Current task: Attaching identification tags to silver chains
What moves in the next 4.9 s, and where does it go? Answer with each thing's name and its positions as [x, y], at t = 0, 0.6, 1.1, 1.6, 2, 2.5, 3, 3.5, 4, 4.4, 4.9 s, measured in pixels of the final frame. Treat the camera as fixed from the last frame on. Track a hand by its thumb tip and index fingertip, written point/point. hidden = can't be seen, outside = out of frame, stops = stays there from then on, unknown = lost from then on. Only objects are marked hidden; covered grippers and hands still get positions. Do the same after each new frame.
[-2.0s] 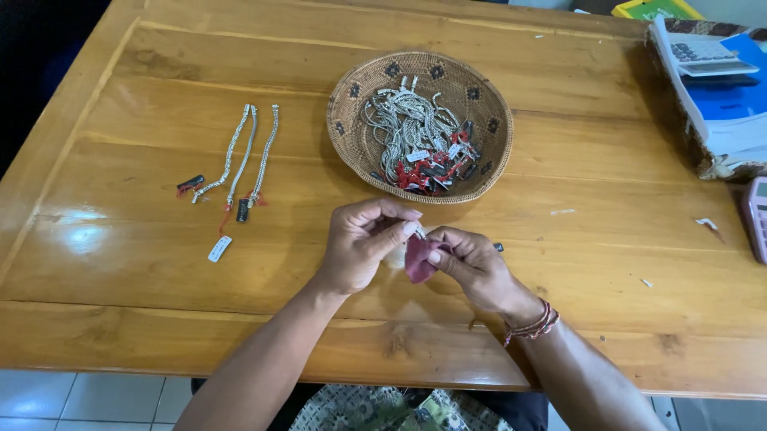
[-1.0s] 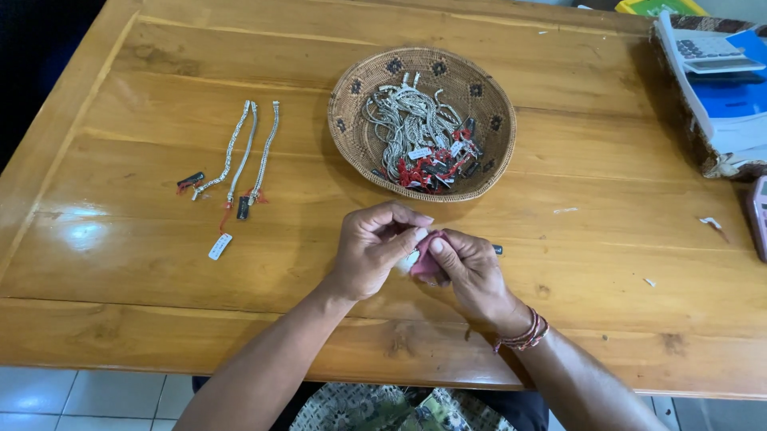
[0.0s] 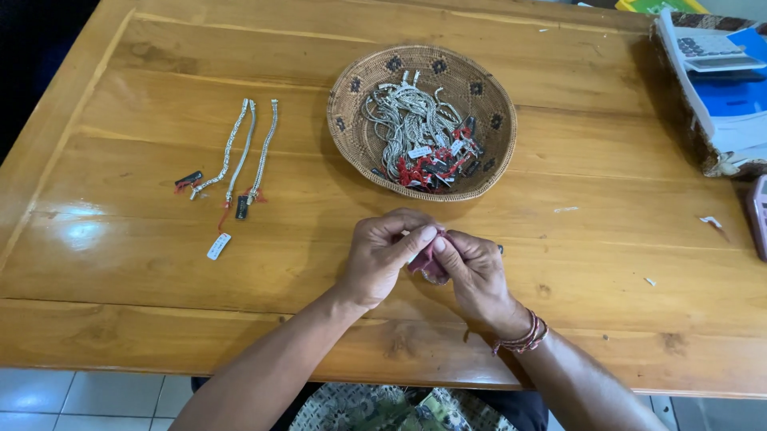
silver chain with tags: [437, 232] [412, 231] [406, 223] [410, 229] [406, 229] [389, 226] [385, 223] [392, 229] [385, 220] [394, 229] [385, 226]
small maroon polishing cloth: [428, 260] [424, 279] [416, 262] [426, 268] [421, 265] [407, 257] [408, 253] [400, 261] [393, 250] [402, 263] [417, 274]
left hand: [441, 231]/[443, 233] [407, 203]/[414, 204] [395, 197]/[404, 197] [386, 191]/[398, 189] [374, 186]/[387, 186] [343, 171]/[360, 171] [347, 172]/[361, 172] [352, 174]/[368, 176] [349, 176]/[368, 178] [360, 180]/[366, 176] [334, 168]/[338, 164]
right hand: [435, 236]/[427, 266] [410, 254]/[401, 261] [414, 246]/[413, 266] [422, 243]/[416, 269] [419, 249]/[415, 274] [421, 261]/[398, 250] [444, 247]/[399, 249] [416, 257]/[404, 264] [409, 259]/[401, 276] [411, 249]/[404, 268] [411, 253]/[408, 276]

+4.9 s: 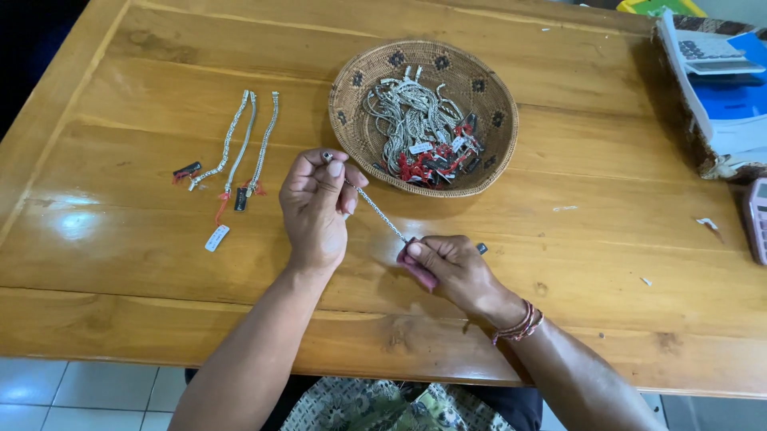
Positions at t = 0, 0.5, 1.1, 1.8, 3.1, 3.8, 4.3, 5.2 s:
silver chain with tags: [386, 220] [381, 215] [371, 213] [384, 218] [405, 240] [397, 230] [387, 236] [414, 261]
small maroon polishing cloth: [417, 269] [411, 267] [399, 259] [401, 258] [421, 281] [425, 281] [422, 281] [434, 240]
left hand: [336, 161]/[340, 157] [326, 157]/[330, 153] [311, 151]/[317, 146] [342, 167]/[353, 164] [376, 187]/[388, 188] [374, 181]/[385, 169] [373, 179]/[383, 168] [425, 220]/[436, 217]
right hand: [411, 249]/[408, 271] [415, 242]/[405, 264] [411, 259]/[396, 266] [415, 249]/[402, 261] [419, 246]/[414, 277] [407, 253]/[399, 241] [407, 295]/[405, 274] [426, 240]/[412, 247]

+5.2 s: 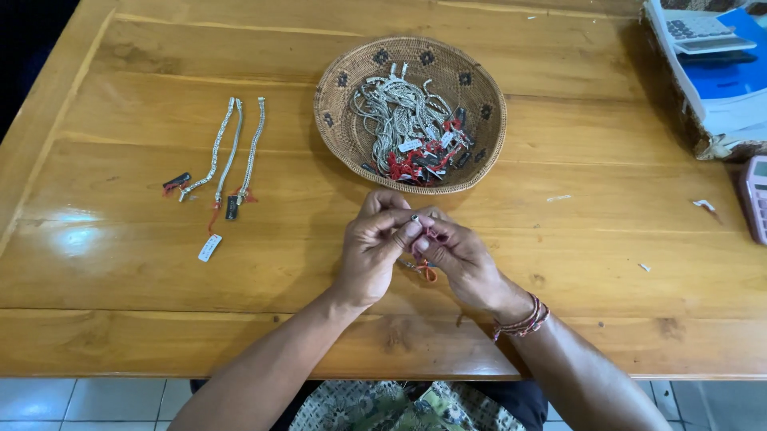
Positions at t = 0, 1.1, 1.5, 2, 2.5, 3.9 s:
silver chain with tags: [405, 261] [400, 271] [398, 240] [400, 219] [416, 243] [403, 216]
small maroon polishing cloth: [424, 238] [428, 233] [405, 260] [423, 253] [444, 217] [418, 230]
left hand: [414, 220]/[425, 215] [416, 217]/[423, 214] [392, 203]/[404, 205] [402, 164]/[410, 162] [430, 200]/[444, 199] [399, 175]/[408, 174]
right hand: [417, 240]/[403, 246] [410, 235]/[406, 209] [403, 256]/[397, 275] [418, 256]/[406, 249] [453, 213]/[447, 202] [425, 230]/[411, 211]

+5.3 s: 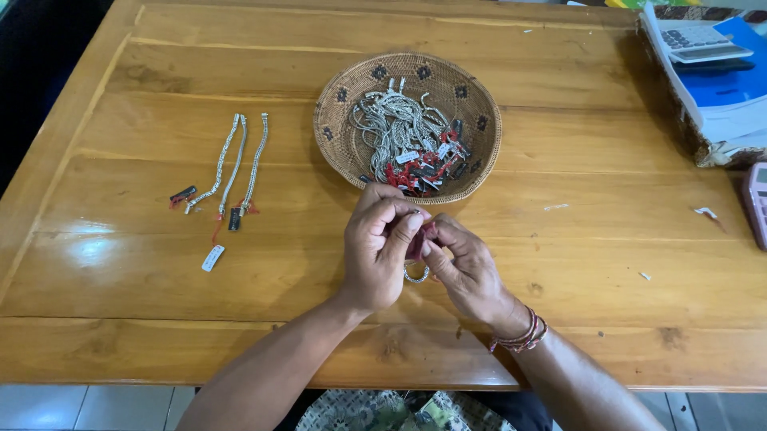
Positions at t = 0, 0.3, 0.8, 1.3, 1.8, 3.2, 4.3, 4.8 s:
silver chain with tags: [411, 277] [368, 229] [400, 251] [412, 240] [414, 237] [399, 251] [425, 246] [432, 225]
small maroon polishing cloth: [421, 241] [386, 272] [429, 224] [428, 237] [421, 247] [423, 237] [425, 223] [440, 214]
left hand: [412, 210]/[424, 214] [332, 164]/[351, 174] [403, 200]/[414, 211] [421, 211]/[430, 217] [417, 208]/[426, 214] [374, 264]/[382, 254] [433, 227]/[436, 241] [433, 232]/[432, 246]
right hand: [425, 241]/[421, 251] [389, 276]/[390, 278] [432, 227]/[419, 236] [429, 238]/[416, 248] [419, 249]/[411, 254] [432, 237]/[425, 247] [430, 231]/[431, 225] [445, 221]/[444, 215]

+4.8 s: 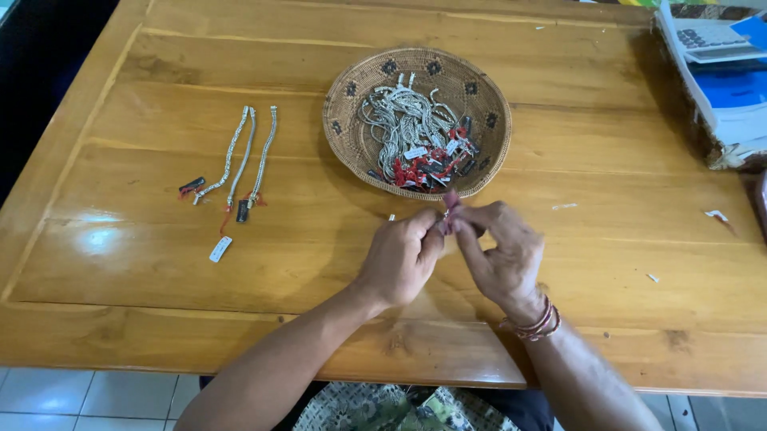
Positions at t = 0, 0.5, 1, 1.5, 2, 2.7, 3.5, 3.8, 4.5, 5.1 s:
silver chain with tags: [442, 220] [448, 224] [443, 232] [438, 229] [424, 209] [447, 248] [426, 234] [431, 234] [434, 241] [436, 238]
small maroon polishing cloth: [451, 210] [458, 209] [454, 216] [455, 210] [440, 239] [477, 223] [433, 217] stops
left hand: [443, 228]/[441, 242] [443, 228]/[451, 249] [447, 222]/[456, 245] [435, 215]/[442, 237] [420, 207]/[432, 226] [450, 250]/[453, 254] [428, 221]/[432, 228] [432, 222]/[439, 229] [437, 235]/[447, 232] [438, 227]/[452, 227]
right hand: [455, 217]/[454, 210] [464, 207]/[460, 200] [469, 217]/[461, 205] [470, 211]/[462, 198] [449, 236]/[442, 243] [479, 207]/[474, 215] [446, 221]/[440, 212] [445, 222]/[441, 215] [443, 227]/[436, 223] [450, 228]/[445, 222]

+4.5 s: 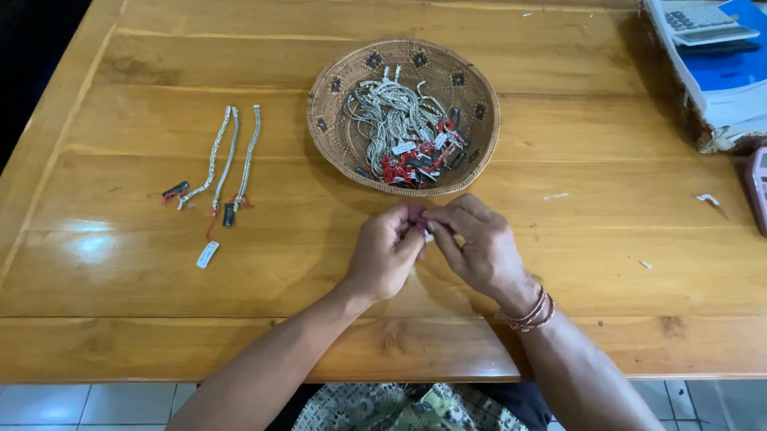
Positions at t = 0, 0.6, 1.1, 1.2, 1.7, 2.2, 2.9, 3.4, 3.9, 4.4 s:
silver chain with tags: [423, 236] [424, 233] [414, 232] [415, 224] [410, 242] [419, 241] [313, 219] [261, 120] [262, 181] [250, 202]
small maroon polishing cloth: [417, 215] [422, 213] [429, 212] [439, 203] [423, 222] [432, 213] [439, 212] [436, 213] [434, 214] [411, 230]
left hand: [426, 230]/[436, 227] [426, 222]/[440, 221] [416, 216]/[428, 222] [414, 214]/[424, 220] [421, 220]/[431, 227] [425, 219]/[437, 230] [325, 146]/[339, 158] [234, 44]/[236, 50] [245, 156]/[252, 166] [221, 285]/[213, 273]
right hand: [430, 221]/[424, 218] [438, 223]/[433, 216] [441, 210]/[435, 201] [457, 205]/[452, 195] [432, 220]/[427, 212] [443, 210]/[439, 205] [448, 206]/[444, 200] [450, 209]/[442, 204] [438, 208]/[436, 204] [419, 226]/[418, 221]

